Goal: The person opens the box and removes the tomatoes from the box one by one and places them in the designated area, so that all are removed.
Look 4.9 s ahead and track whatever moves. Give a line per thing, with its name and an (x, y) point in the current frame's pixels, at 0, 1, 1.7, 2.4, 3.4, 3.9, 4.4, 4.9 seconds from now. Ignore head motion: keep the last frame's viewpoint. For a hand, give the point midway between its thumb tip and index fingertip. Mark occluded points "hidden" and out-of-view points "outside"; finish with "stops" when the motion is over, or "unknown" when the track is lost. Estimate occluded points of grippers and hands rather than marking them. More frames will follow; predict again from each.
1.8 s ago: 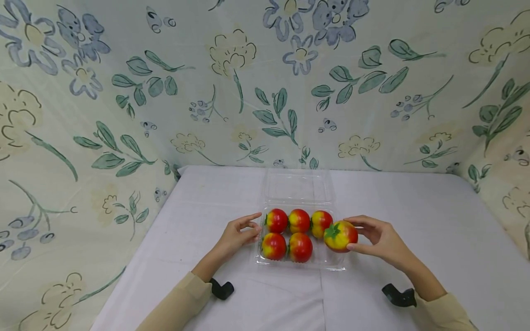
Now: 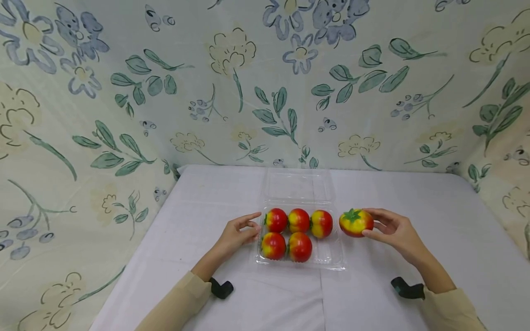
red and yellow tomato: (356, 222) (363, 214) (364, 211) (363, 206) (362, 201) stops
right hand: (368, 222) (375, 215) (377, 210) (375, 205) stops

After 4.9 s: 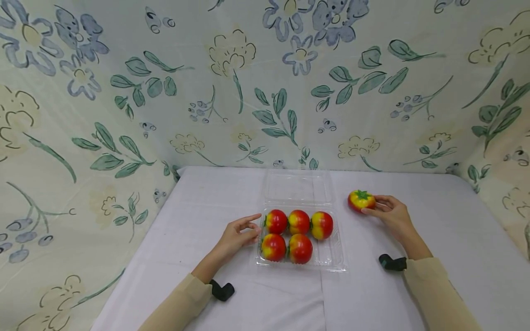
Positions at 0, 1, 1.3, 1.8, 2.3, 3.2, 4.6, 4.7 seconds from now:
right hand: (374, 203) (376, 205) (377, 204) (383, 203) (391, 201) (381, 206) (342, 230) (340, 231)

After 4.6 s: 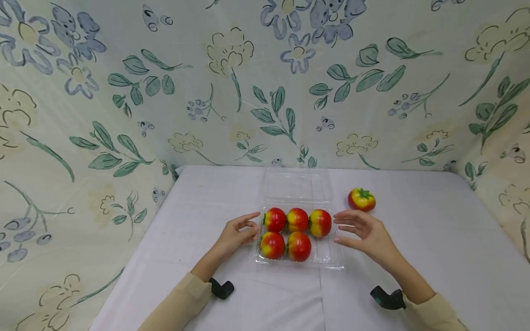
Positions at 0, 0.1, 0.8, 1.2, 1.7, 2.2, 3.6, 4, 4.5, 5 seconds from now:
right hand: (340, 228) (338, 229) (319, 238) (309, 240) (303, 242) (301, 244) (301, 246) (302, 244) (304, 243) (310, 239)

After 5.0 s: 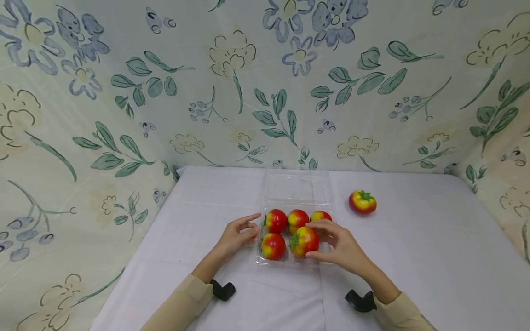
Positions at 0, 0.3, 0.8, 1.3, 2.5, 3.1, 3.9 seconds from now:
red and yellow tomato: (305, 242) (307, 241) (312, 240) (320, 237) (338, 229) (348, 227) (362, 226)
right hand: (311, 241) (315, 240) (322, 238) (328, 235) (348, 228) (359, 226) (372, 224)

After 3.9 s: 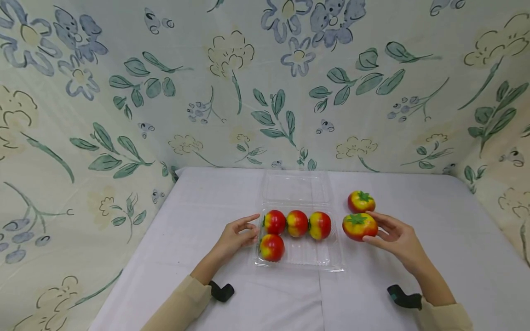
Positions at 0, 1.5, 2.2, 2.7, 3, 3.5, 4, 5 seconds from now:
red and yellow tomato: (360, 227) (384, 220) (393, 216) (395, 213) (396, 211) (396, 210) (394, 207) (391, 206)
right hand: (371, 225) (397, 219) (404, 215) (407, 211) (407, 210) (408, 208) stops

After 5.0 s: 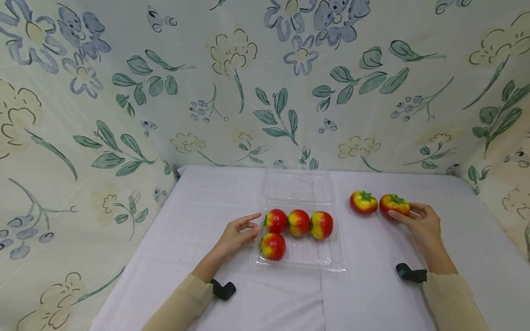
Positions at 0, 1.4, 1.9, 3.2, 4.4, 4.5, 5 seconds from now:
right hand: (408, 206) (405, 204) (403, 205) (413, 203) (408, 200) (406, 200) (393, 202)

